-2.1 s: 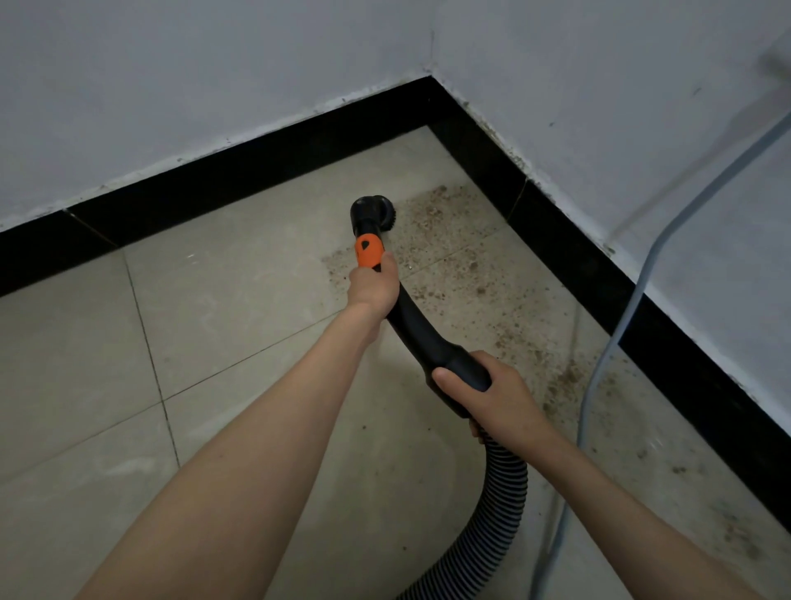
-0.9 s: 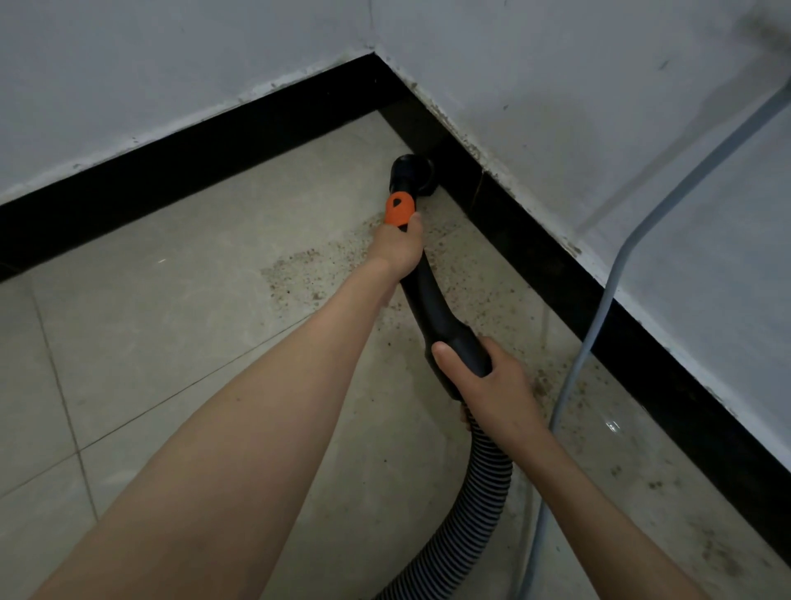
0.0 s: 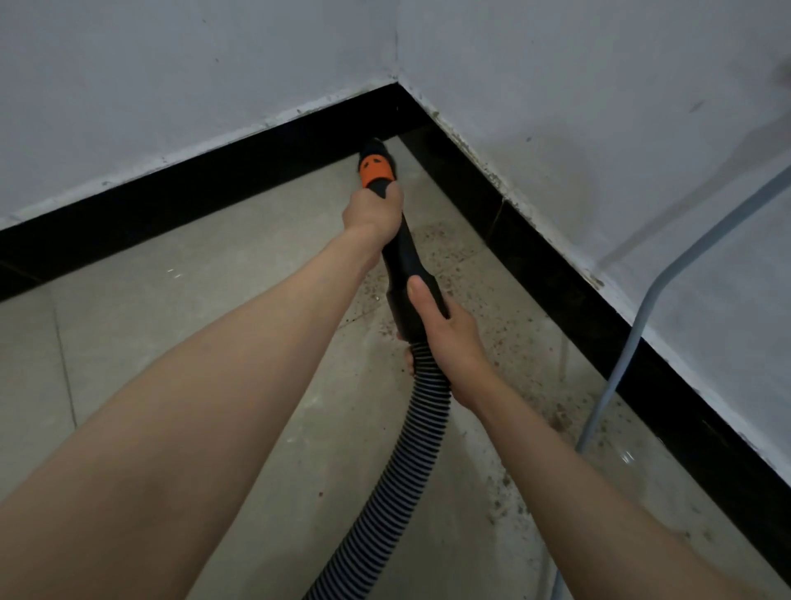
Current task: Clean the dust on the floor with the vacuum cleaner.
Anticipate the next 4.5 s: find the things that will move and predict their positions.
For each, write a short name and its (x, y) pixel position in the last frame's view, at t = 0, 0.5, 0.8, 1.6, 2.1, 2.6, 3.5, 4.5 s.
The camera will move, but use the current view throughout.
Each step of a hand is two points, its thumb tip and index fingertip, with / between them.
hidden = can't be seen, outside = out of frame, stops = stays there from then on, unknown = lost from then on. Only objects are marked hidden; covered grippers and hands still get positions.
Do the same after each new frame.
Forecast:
black and orange vacuum wand with hose: (402, 260) (409, 243) (440, 307) (505, 366) (491, 381) (456, 406) (383, 426) (281, 498)
left hand: (393, 180)/(378, 200) (418, 182)/(401, 204) (448, 250)/(439, 271) (517, 283)/(493, 296) (495, 291)/(474, 304) (457, 313)/(425, 316) (361, 328)/(351, 339) (253, 392)/(272, 423)
right hand: (407, 274)/(400, 301) (411, 251)/(403, 272) (446, 331)/(437, 343) (523, 400)/(462, 413) (510, 404)/(450, 441) (475, 443)/(418, 460) (395, 458)/(360, 510) (265, 536)/(294, 572)

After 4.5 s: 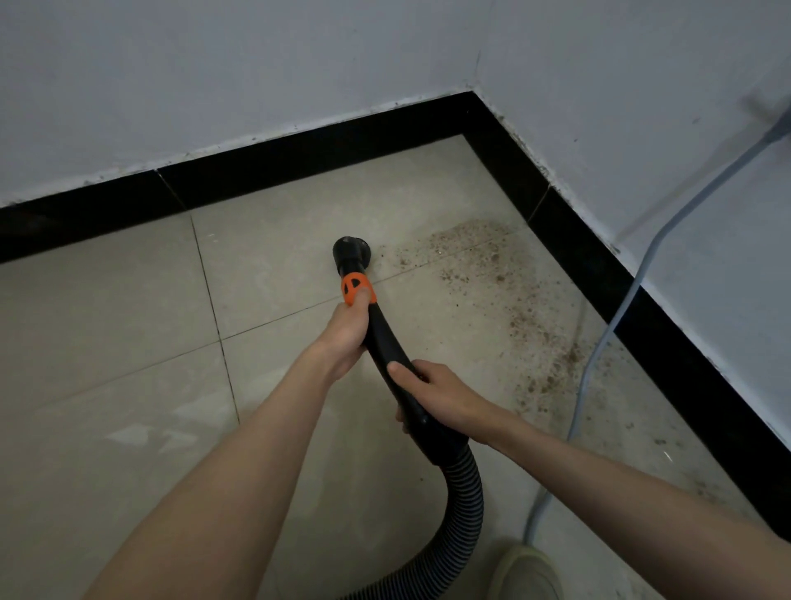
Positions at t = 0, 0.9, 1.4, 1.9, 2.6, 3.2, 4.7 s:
black and orange vacuum wand with hose: (387, 351) (384, 334) (415, 358) (405, 309) (428, 320) (454, 333) (493, 303)
left hand: (367, 287)/(379, 309) (367, 276)/(373, 298) (397, 293)/(405, 319) (393, 248)/(394, 276) (420, 257)/(424, 289) (450, 268)/(450, 298) (495, 243)/(491, 274)
right hand: (384, 362)/(398, 391) (381, 344)/(401, 373) (410, 374)/(423, 402) (396, 316)/(412, 347) (420, 329)/(433, 355) (445, 342)/(457, 369) (484, 309)/(487, 339)

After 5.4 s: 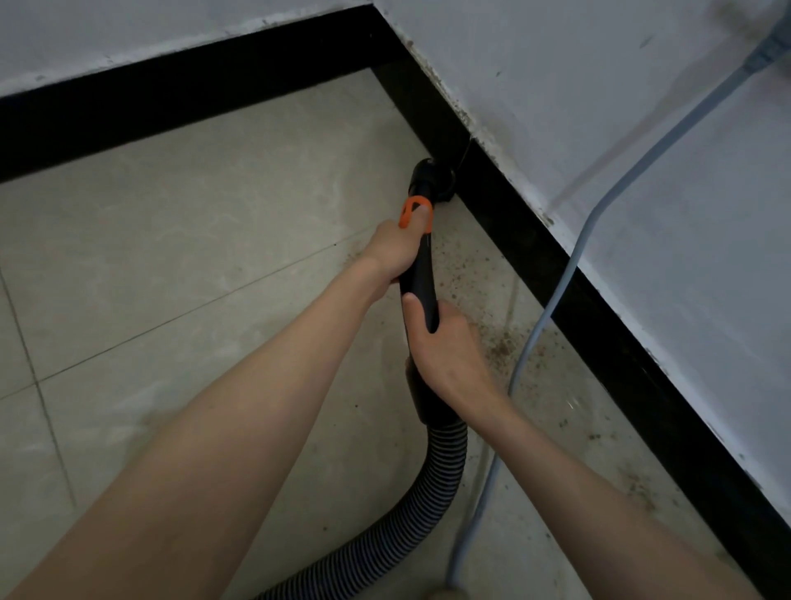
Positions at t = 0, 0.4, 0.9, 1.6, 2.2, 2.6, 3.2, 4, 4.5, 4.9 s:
black and orange vacuum wand with hose: (419, 280) (440, 311) (464, 325) (354, 342) (254, 421) (195, 481) (303, 479) (303, 564) outside (391, 587)
left hand: (426, 203)/(424, 241) (450, 230)/(449, 266) (481, 243)/(479, 277) (365, 238)/(366, 268) (256, 320)/(275, 360) (167, 379)/(211, 417) (255, 383)/(290, 400) (198, 441)/(242, 458) (260, 517)/(307, 539) (328, 452)/(354, 479)
right hand: (406, 292)/(411, 325) (428, 324)/(423, 359) (467, 328)/(435, 357) (340, 328)/(314, 373) (226, 443)/(226, 494) (151, 533)/(185, 590) (277, 536)/(332, 595) outside outside outside

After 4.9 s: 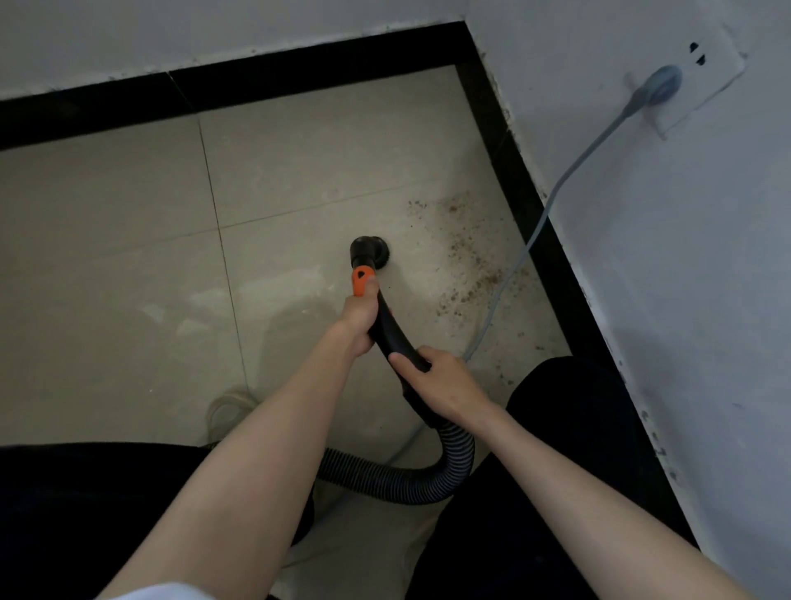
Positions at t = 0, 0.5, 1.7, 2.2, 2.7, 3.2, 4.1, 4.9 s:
black and orange vacuum wand with hose: (389, 335) (404, 288) (447, 269) (473, 268) (488, 269) (511, 280) (529, 280) (480, 293)
left hand: (373, 276)/(382, 299) (391, 230)/(388, 252) (439, 212)/(442, 238) (472, 204)/(473, 229) (495, 206)/(493, 233) (511, 220)/(511, 243) (543, 226)/(539, 245) (472, 238)/(476, 257)
right hand: (390, 350)/(405, 375) (406, 295)/(415, 322) (447, 276)/(457, 304) (470, 283)/(480, 292) (482, 284)/(491, 291) (511, 293)/(508, 310) (530, 287)/(499, 310) (489, 306)/(467, 333)

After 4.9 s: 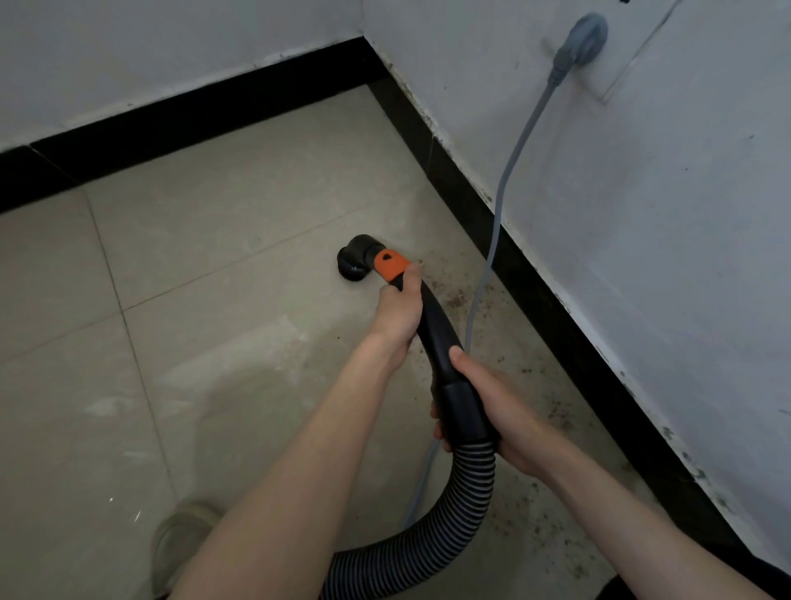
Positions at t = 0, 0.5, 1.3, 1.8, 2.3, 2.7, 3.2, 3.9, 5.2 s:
black and orange vacuum wand with hose: (435, 330) (468, 332) (465, 346) (387, 387) (233, 364) (102, 389) (131, 417) (253, 495) (341, 542)
left hand: (413, 264)/(424, 285) (446, 269)/(459, 290) (443, 280)/(460, 303) (355, 324)/(376, 344) (183, 299)/(229, 317) (53, 306)/(104, 328) (99, 334)/(142, 356) (200, 424)/(223, 434) (296, 504)/(308, 517)
right hand: (443, 350)/(428, 386) (470, 352)/(465, 376) (467, 371)/(462, 401) (393, 416)/(402, 448) (206, 394)/(238, 417) (66, 421)/(114, 447) (91, 468)/(129, 472) (257, 536)/(281, 534) (340, 574)/(350, 555)

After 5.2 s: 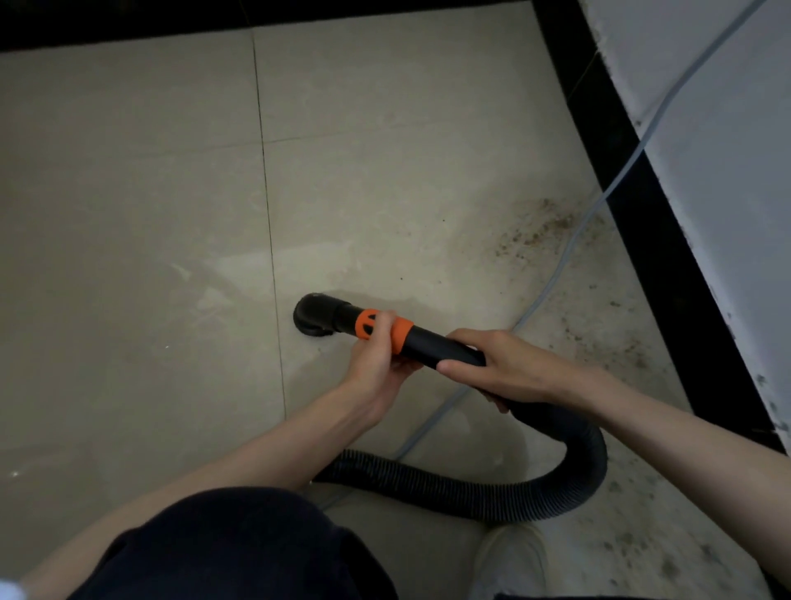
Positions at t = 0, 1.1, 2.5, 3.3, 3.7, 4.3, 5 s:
black and orange vacuum wand with hose: (433, 350) (460, 312) (490, 329) (476, 358) (467, 375) (528, 340) (572, 258)
left hand: (398, 314)/(405, 327) (439, 247)/(449, 273) (468, 262)/(484, 292) (448, 292)/(471, 323) (432, 309)/(461, 340) (504, 272)/(523, 309) (564, 205)/(577, 239)
right hand: (435, 364)/(438, 362) (446, 326)/(465, 345) (478, 332)/(484, 370) (475, 362)/(473, 400) (469, 379)/(474, 420) (531, 339)/(523, 383) (572, 254)/(553, 297)

